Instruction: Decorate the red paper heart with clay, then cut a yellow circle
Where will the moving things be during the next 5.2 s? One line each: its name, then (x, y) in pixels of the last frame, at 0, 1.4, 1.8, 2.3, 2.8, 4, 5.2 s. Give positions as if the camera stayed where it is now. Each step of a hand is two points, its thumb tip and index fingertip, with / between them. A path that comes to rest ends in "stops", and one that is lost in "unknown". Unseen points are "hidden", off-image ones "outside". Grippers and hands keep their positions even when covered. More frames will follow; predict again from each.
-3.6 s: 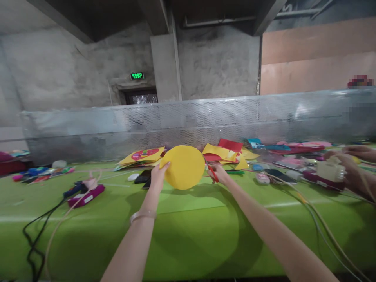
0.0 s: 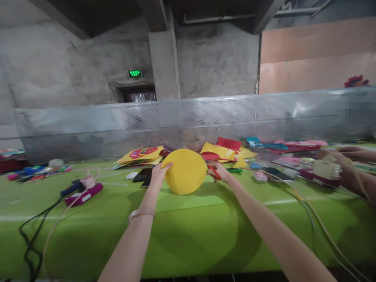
yellow paper circle: (184, 171) (185, 172) (185, 172) (185, 172) (186, 173) (195, 166) (188, 162)
red-handled scissors: (214, 172) (214, 171) (214, 171) (213, 172) (214, 172) (220, 158) (213, 168)
left hand: (172, 163)/(170, 162) (173, 164)/(171, 162) (174, 164)/(172, 163) (173, 164)/(172, 164) (174, 164)/(172, 164) (183, 168)/(183, 165) (176, 164)/(175, 164)
right hand: (208, 172)/(212, 174) (207, 172)/(212, 176) (209, 171)/(214, 175) (208, 172)/(212, 176) (208, 172)/(214, 176) (211, 159)/(213, 161) (208, 169)/(211, 171)

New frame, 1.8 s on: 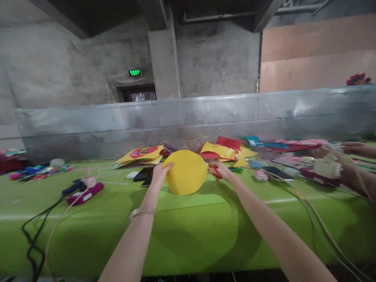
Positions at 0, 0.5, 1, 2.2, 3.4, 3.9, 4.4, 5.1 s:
yellow paper circle: (186, 172) (186, 172) (186, 172) (195, 165) (188, 161) stops
red-handled scissors: (214, 170) (214, 171) (214, 171) (220, 157) (214, 167) stops
left hand: (174, 163)/(172, 162) (174, 163)/(172, 163) (174, 164)/(172, 163) (184, 167)/(183, 165) (177, 163)/(176, 163) stops
right hand: (209, 170)/(214, 174) (208, 171)/(213, 175) (208, 171)/(214, 175) (211, 158)/(214, 160) (209, 168)/(212, 170) stops

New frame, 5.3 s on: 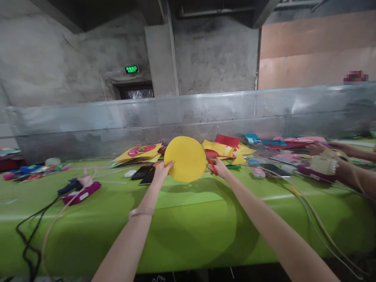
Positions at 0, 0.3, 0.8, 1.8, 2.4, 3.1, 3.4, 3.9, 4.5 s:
yellow paper circle: (185, 159) (185, 159) (185, 159) (190, 181) (193, 163) stops
red-handled scissors: (213, 166) (213, 166) (212, 166) (214, 160) (218, 155) (224, 173) stops
left hand: (174, 161)/(173, 161) (174, 161)/(173, 161) (173, 161)/(172, 159) (181, 166)/(182, 164) stops
right hand: (208, 166)/(209, 167) (208, 166)/(208, 168) (207, 167)/(208, 168) (207, 158)/(209, 164) (210, 157)/(212, 159) (217, 171)/(220, 176) stops

